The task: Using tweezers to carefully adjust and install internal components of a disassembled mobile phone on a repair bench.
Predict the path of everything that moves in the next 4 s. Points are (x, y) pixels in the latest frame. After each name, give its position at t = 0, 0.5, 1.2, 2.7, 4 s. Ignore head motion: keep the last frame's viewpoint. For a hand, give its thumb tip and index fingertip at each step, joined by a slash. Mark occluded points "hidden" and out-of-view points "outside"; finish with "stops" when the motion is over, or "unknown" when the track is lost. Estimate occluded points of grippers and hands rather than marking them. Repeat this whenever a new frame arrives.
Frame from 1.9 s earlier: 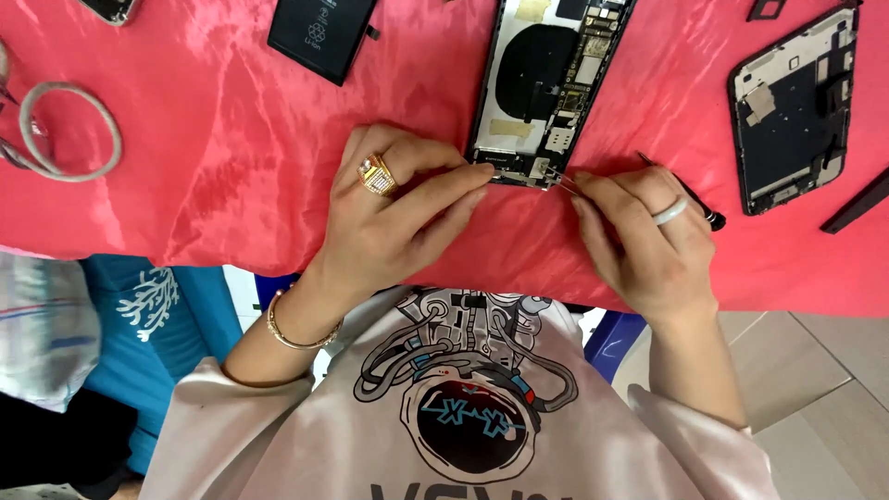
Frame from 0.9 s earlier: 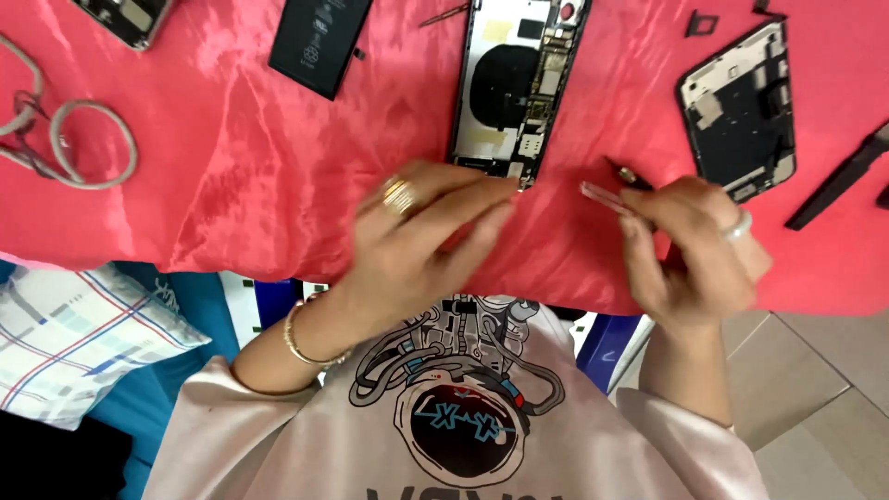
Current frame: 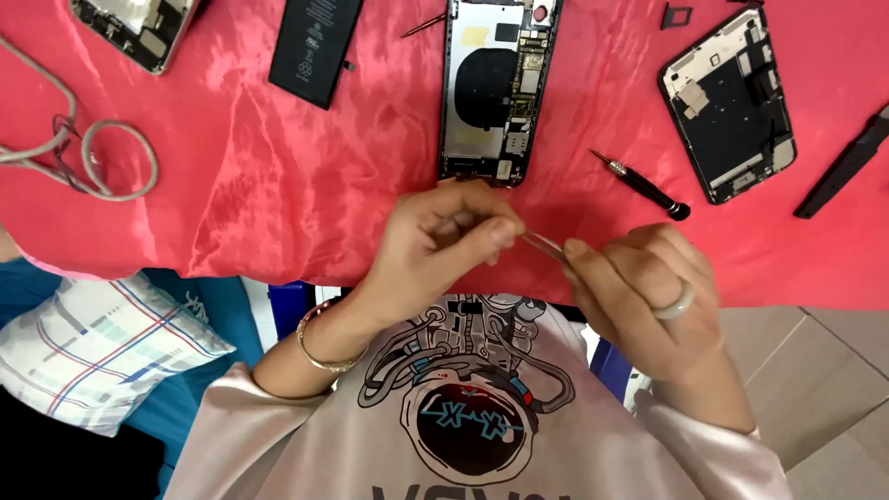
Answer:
metal tweezers: (553, 250) (556, 211) (558, 241) (556, 259) (557, 271)
left hand: (509, 229)/(519, 227) (475, 189)/(487, 191) (509, 223)/(530, 214) (526, 249)/(531, 233) (523, 260)/(535, 253)
right hand: (569, 256)/(575, 240) (569, 216)/(575, 212) (577, 249)/(583, 238) (570, 268)/(578, 261) (567, 279)/(578, 272)

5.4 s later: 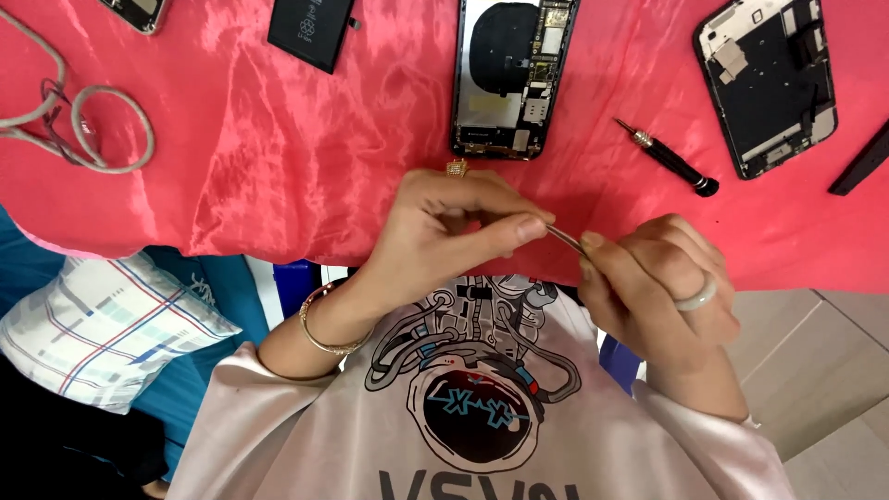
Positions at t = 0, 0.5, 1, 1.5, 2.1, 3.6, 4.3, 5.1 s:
metal tweezers: (572, 243) (572, 248) (579, 254) (576, 257) (589, 250) (513, 160) (514, 162) (496, 163)
left hand: (540, 231)/(550, 215) (540, 226)/(560, 229) (546, 240)/(566, 237) (546, 239)/(565, 236) (517, 226)/(543, 220) (443, 117)/(446, 122) (426, 123)/(448, 120) (433, 122)/(452, 121)
right hand: (584, 250)/(590, 242) (581, 258)/(601, 241) (579, 263)/(606, 255) (574, 266)/(598, 260) (580, 245)/(604, 238) (499, 153)/(509, 159) (501, 154)/(511, 156) (495, 160)/(499, 159)

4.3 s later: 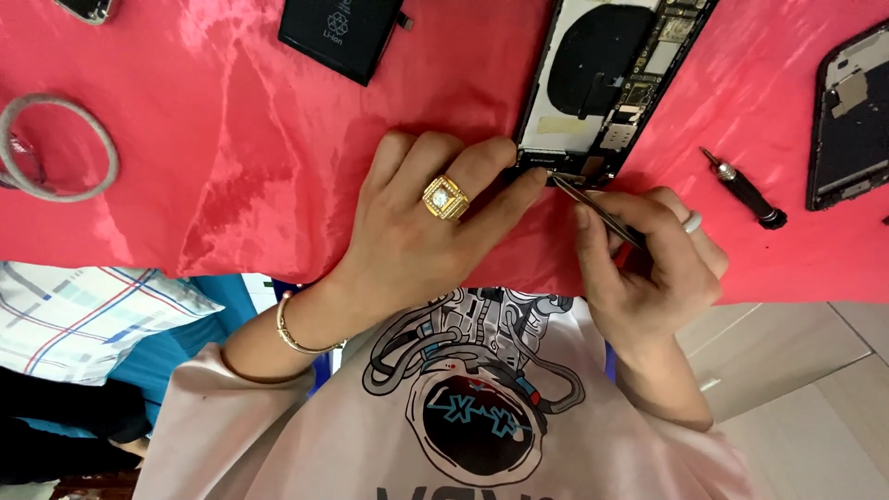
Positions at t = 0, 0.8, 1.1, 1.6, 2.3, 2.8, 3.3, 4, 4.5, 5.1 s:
metal tweezers: (600, 211) (576, 213) (579, 214) (581, 216) (602, 213) (603, 213) (600, 209) (594, 211) (610, 216) (616, 215)
small black precision screwdriver: (743, 189) (743, 189) (743, 189) (743, 189) (743, 189) (743, 189) (743, 189) (743, 189) (743, 189) (780, 201)
left hand: (510, 174)/(538, 170) (518, 173)/(543, 174) (518, 173)/(542, 171) (518, 171)/(543, 172) (512, 172)/(540, 171) (521, 179)/(544, 174) (532, 214)/(550, 178) (544, 187)/(563, 186) (538, 210)/(555, 190) (536, 191)/(547, 204)
right hand: (584, 200)/(596, 203) (576, 207)/(583, 207) (581, 206)/(590, 205) (579, 204)/(591, 206) (587, 195)/(598, 203) (588, 194)/(600, 205) (590, 201)/(599, 206) (601, 209)/(610, 212) (629, 224)/(646, 223) (779, 226)/(778, 208)

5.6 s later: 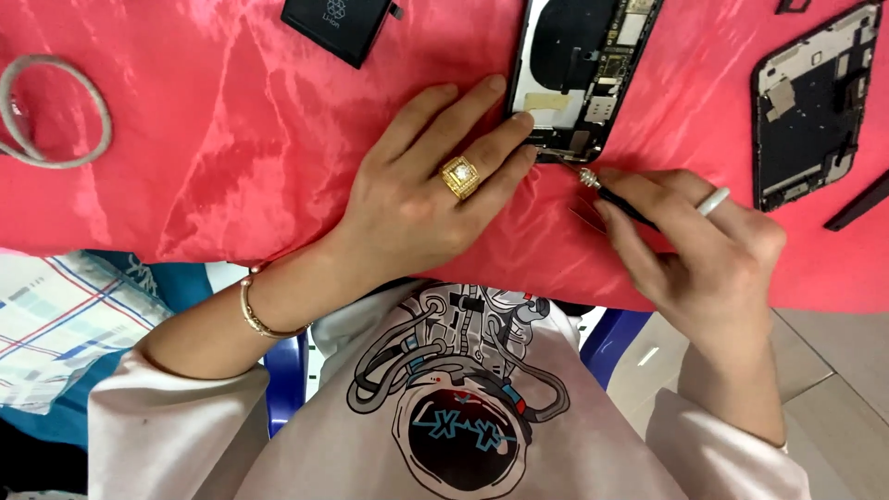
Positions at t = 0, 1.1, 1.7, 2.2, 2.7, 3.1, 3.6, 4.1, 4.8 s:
metal tweezers: (589, 218) (589, 218) (589, 218) (589, 218) (589, 218) (589, 218) (589, 218) (589, 227) (568, 198)
small black precision screwdriver: (621, 201) (597, 193) (574, 186) (561, 179) (594, 199) (665, 213) (670, 181) stops
left hand: (515, 152)/(529, 149) (516, 147)/(522, 143) (498, 150)/(510, 149) (489, 153)/(505, 151) (511, 148)/(519, 149) (529, 137)/(533, 138) (553, 128)/(575, 120) (558, 133)/(560, 122) (540, 135)/(534, 136)
right hand: (602, 195)/(608, 184) (584, 194)/(588, 171) (575, 204)/(587, 170) (578, 194)/(580, 179) (588, 207)/(593, 174) (650, 206)/(657, 200) (639, 197)/(664, 177) (609, 214)/(616, 202) (559, 176)/(564, 168)

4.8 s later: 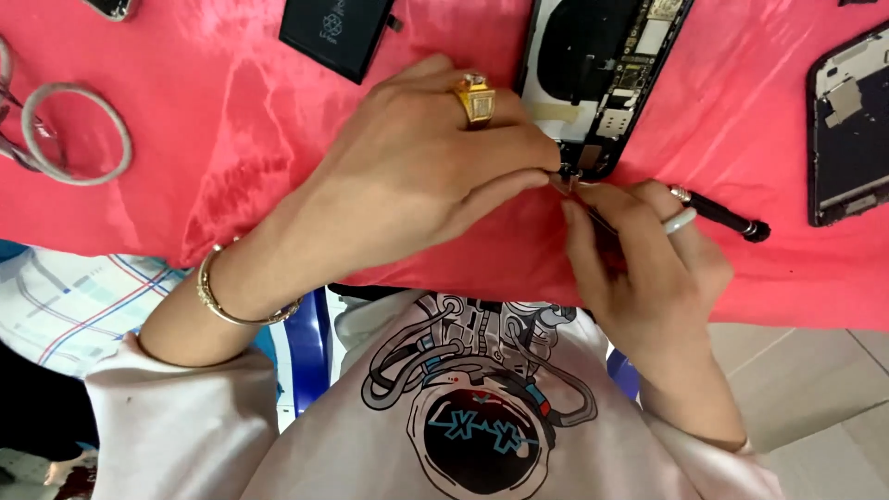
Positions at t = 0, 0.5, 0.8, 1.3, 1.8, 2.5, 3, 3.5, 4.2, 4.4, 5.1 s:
metal tweezers: (593, 212) (609, 201) (607, 196) (607, 187) (613, 195) (656, 217) (703, 238) (719, 268) (731, 304) (707, 321) (678, 327)
left hand: (550, 162)/(546, 160) (534, 172)/(527, 167) (530, 181)/(519, 168) (526, 174)/(504, 183) (519, 179)/(513, 181) (548, 182)/(539, 169) (562, 174)/(541, 176) (626, 281)/(657, 239) (673, 305)/(698, 299) (671, 326)/(696, 321) (655, 357)/(677, 342)
right hand: (577, 196)/(584, 188) (567, 184)/(575, 183) (557, 185)/(573, 185) (552, 183)/(564, 176) (549, 181)/(563, 185) (631, 201)/(641, 213) (684, 235)/(705, 233) (713, 273)/(714, 255) (731, 308)/(751, 296) (713, 339)/(737, 323) (692, 354)/(720, 358)

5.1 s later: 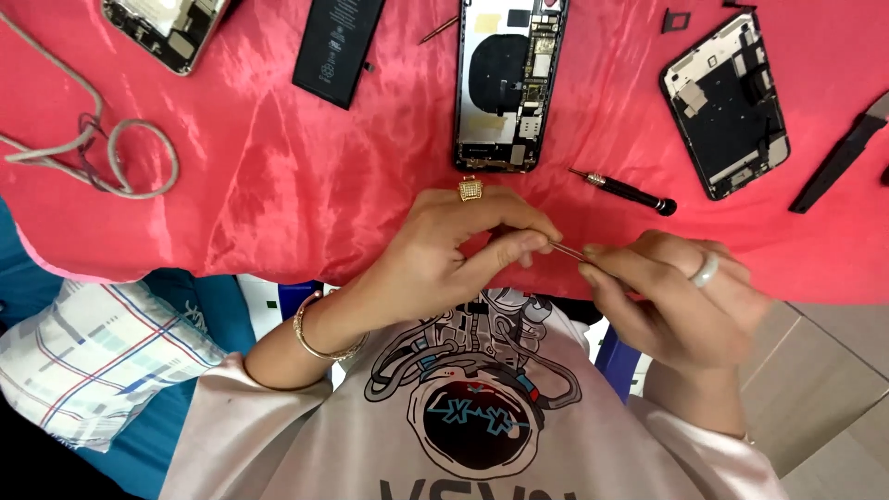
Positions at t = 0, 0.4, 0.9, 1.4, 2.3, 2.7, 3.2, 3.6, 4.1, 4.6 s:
metal tweezers: (590, 262) (602, 271) (647, 331) (670, 372) (675, 400) (667, 413) (641, 397) (605, 335) (546, 207) (522, 180)
left hand: (539, 239)/(556, 234) (546, 247)/(567, 243) (584, 318)/(620, 321) (597, 350)/(627, 351) (599, 359)/(625, 366) (599, 364)/(617, 375) (588, 359)/(601, 368) (561, 322)/(579, 331) (463, 174)/(461, 149) (459, 125)/(463, 129)
right hand: (581, 255)/(599, 255) (595, 265)/(606, 269) (645, 325)/(657, 333) (657, 366)/(663, 366) (681, 400)/(685, 407) (708, 419)/(696, 421) (684, 410)/(673, 412) (633, 340)/(628, 340) (522, 198)/(527, 193) (510, 171)/(516, 171)

